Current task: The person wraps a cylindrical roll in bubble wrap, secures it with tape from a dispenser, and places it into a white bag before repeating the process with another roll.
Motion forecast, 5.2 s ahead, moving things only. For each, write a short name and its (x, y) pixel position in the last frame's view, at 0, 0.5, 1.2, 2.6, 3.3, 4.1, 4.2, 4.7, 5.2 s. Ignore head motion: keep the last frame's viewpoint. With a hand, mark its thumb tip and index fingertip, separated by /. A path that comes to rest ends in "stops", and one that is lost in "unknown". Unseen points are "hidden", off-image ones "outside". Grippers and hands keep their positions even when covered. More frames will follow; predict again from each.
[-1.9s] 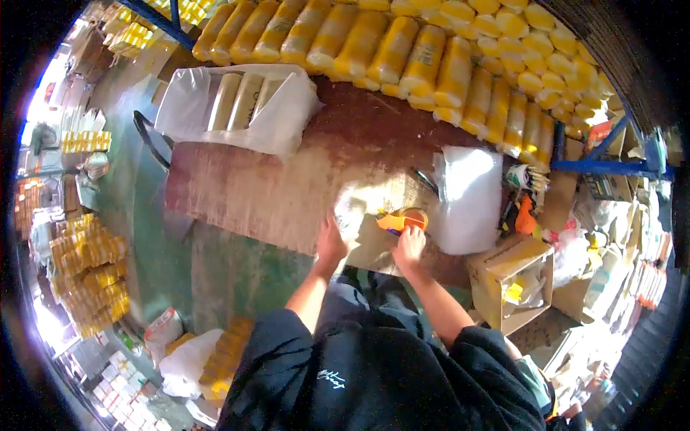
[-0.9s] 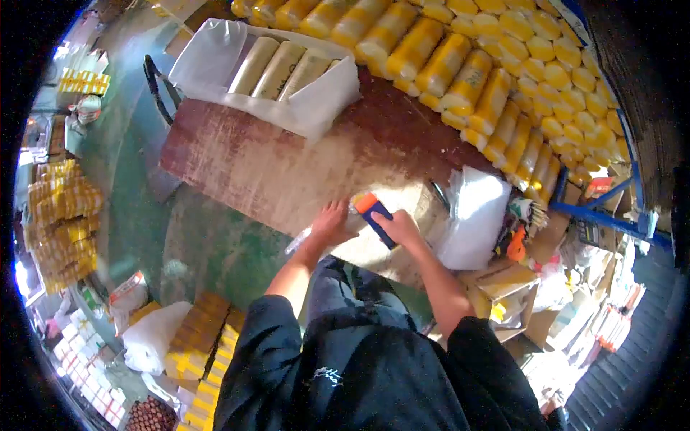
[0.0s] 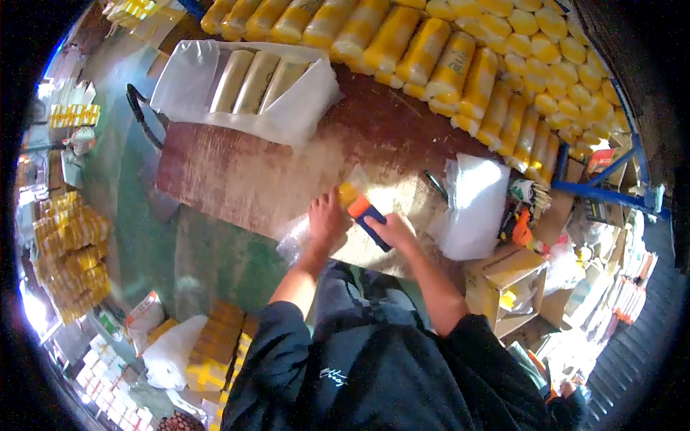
bubble-wrapped cylindrical roll: (322, 219) (332, 218) (326, 220) (351, 212) (351, 204) (350, 190) (349, 191) (345, 185) (336, 186)
orange and blue tape dispenser: (370, 221) (375, 218) (374, 213) (410, 231) (349, 229) (358, 226) (353, 222) (359, 224) (352, 223)
left hand: (353, 225)/(335, 189) (362, 223)/(341, 189) (348, 215)/(333, 185) (380, 213)/(375, 174) (335, 230)/(322, 204) (338, 229)/(320, 198) (339, 227)/(318, 199) (343, 219)/(320, 202) (334, 221)/(312, 195)
right hand: (366, 218)/(376, 231) (371, 218)/(379, 228) (370, 213)/(378, 222) (408, 233)/(405, 243) (348, 226)/(360, 239) (356, 225)/(366, 236) (352, 223)/(364, 234) (354, 224)/(367, 235) (348, 224)/(362, 232)

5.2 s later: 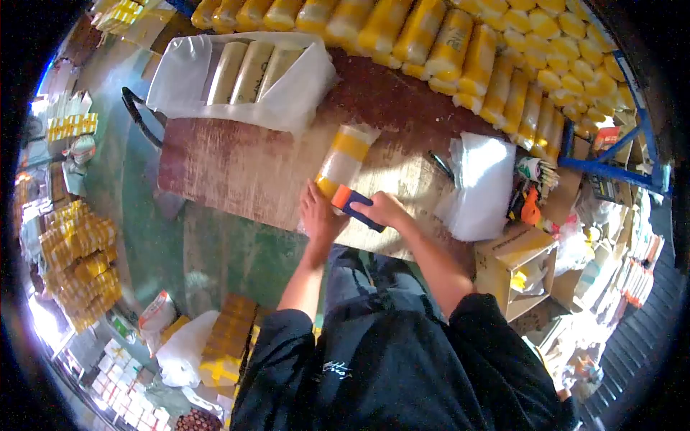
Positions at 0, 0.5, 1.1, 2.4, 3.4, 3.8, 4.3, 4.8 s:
bubble-wrapped cylindrical roll: (339, 170) (334, 175) (339, 179) (362, 233) (355, 243) (354, 229) stops
orange and blue tape dispenser: (357, 206) (358, 211) (385, 211) (424, 198) stops
left hand: (339, 206)/(315, 181) (342, 212)/(315, 184) (346, 211)/(313, 187) (356, 219)/(359, 209) (348, 245)/(350, 240) (352, 218)/(346, 193) (362, 238)/(340, 220) (359, 240)/(342, 212)
right hand: (353, 208)/(368, 215) (352, 215)/(369, 217) (363, 206)/(372, 204) (375, 259)/(375, 248) (358, 250)/(366, 235) (353, 234)/(369, 215) (374, 229)/(378, 223) (419, 209)/(426, 197)

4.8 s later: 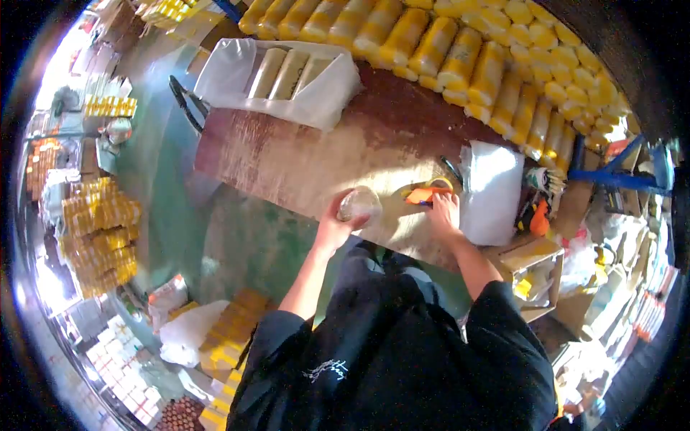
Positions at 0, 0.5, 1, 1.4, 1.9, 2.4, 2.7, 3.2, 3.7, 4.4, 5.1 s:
bubble-wrapped cylindrical roll: (359, 208) (356, 205) (342, 200) (339, 190) (321, 166) (334, 177) (338, 176) (355, 190) (354, 194) (377, 205) (397, 214)
orange and blue tape dispenser: (429, 194) (385, 214) (373, 201) (372, 205) (341, 179) (377, 212) (395, 228) (395, 211) (392, 214) (409, 228) (446, 243)
left hand: (365, 218)/(353, 193) (367, 219)/(358, 188) (348, 177)/(345, 166) (351, 168)/(355, 153) (314, 149)/(316, 139) (339, 176)/(342, 156) (357, 203)/(370, 185) (361, 210)/(373, 169) (363, 210)/(352, 171) (373, 221)/(382, 187) (401, 228)/(404, 198)
right hand: (427, 206)/(434, 196) (384, 216)/(399, 225) (373, 202)/(383, 213) (372, 208)/(379, 220) (339, 180)/(357, 189) (374, 212)/(386, 224) (394, 229)/(403, 237) (397, 214)/(404, 228) (392, 220)/(402, 226) (407, 228)/(422, 233) (446, 248)/(451, 250)

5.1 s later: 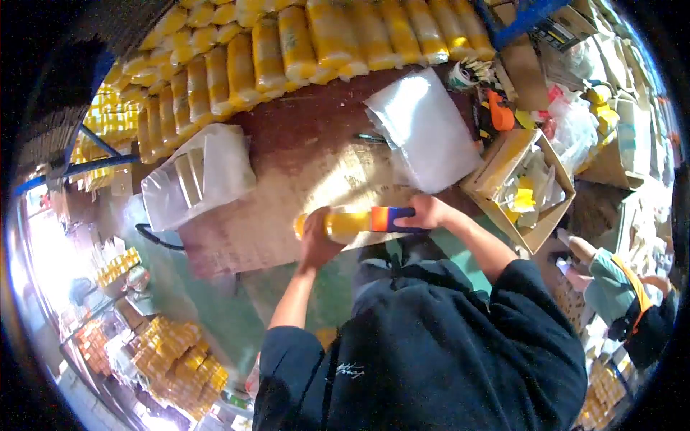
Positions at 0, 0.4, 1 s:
bubble-wrapped cylindrical roll: (332, 226) (304, 231) (307, 223)
orange and blue tape dispenser: (395, 220) (352, 225) (370, 189)
left hand: (346, 234)/(327, 208) (312, 242)/(285, 215) (308, 213)/(272, 217)
right hand: (394, 226)/(409, 219) (349, 232)/(368, 225) (373, 202)/(374, 193)

